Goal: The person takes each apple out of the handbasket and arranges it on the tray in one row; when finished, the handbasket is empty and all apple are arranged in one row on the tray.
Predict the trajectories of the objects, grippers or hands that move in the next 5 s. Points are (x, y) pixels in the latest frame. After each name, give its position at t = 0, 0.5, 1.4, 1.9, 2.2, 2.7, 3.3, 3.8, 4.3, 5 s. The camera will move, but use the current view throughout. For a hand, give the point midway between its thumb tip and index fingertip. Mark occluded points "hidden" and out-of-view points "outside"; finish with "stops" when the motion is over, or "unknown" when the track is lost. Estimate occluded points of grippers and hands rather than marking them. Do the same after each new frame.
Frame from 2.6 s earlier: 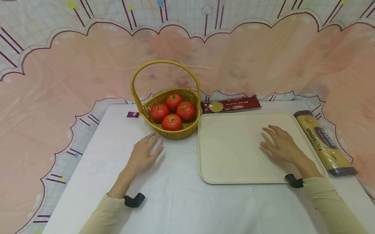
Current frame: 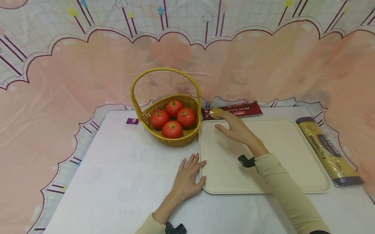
right hand: (210, 121) (201, 117) (189, 117) (177, 123) (173, 128) (169, 130) (164, 131) (164, 132) (165, 130) (168, 127)

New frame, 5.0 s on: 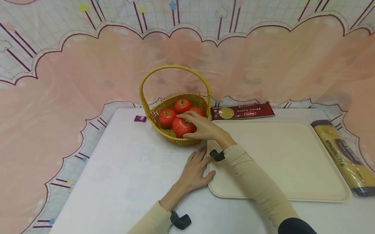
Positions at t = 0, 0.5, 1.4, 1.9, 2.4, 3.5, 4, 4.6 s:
red apple: (183, 127) (188, 126) (198, 125) (203, 124) (210, 123) (218, 122) (222, 122) (224, 123)
right hand: (176, 126) (181, 127) (192, 124) (197, 123) (204, 123) (211, 121) (215, 120) (216, 121)

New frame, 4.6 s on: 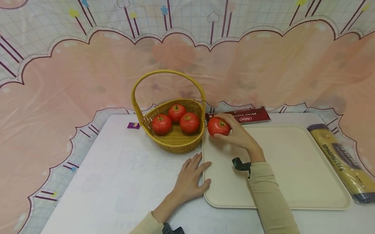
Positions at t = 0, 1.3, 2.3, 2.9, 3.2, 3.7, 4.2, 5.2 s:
right hand: (210, 126) (210, 130) (211, 131) (210, 124) (206, 124) (198, 125) (189, 127) (178, 126)

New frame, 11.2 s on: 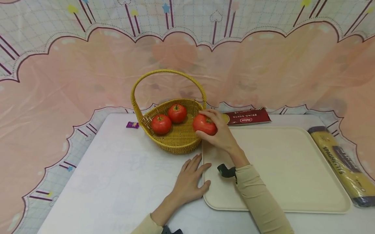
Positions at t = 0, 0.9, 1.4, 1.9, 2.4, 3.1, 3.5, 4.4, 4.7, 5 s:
red apple: (204, 125) (213, 124) (217, 124) (221, 122) (225, 123) (231, 123) (234, 124) (240, 126) (241, 129) (241, 131)
right hand: (194, 123) (202, 122) (207, 121) (211, 120) (214, 120) (220, 120) (222, 120) (230, 123) (231, 125) (230, 127)

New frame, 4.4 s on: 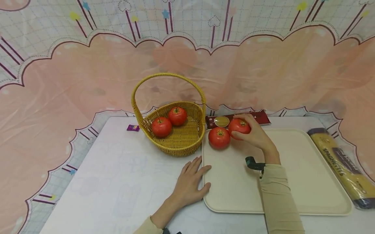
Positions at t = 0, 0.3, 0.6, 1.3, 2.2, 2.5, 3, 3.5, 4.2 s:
red apple: (239, 128) (240, 131) (240, 133) (241, 135) stops
right hand: (229, 125) (230, 127) (230, 129) (230, 132) (233, 124) (231, 123) (222, 122) (211, 122) (192, 122)

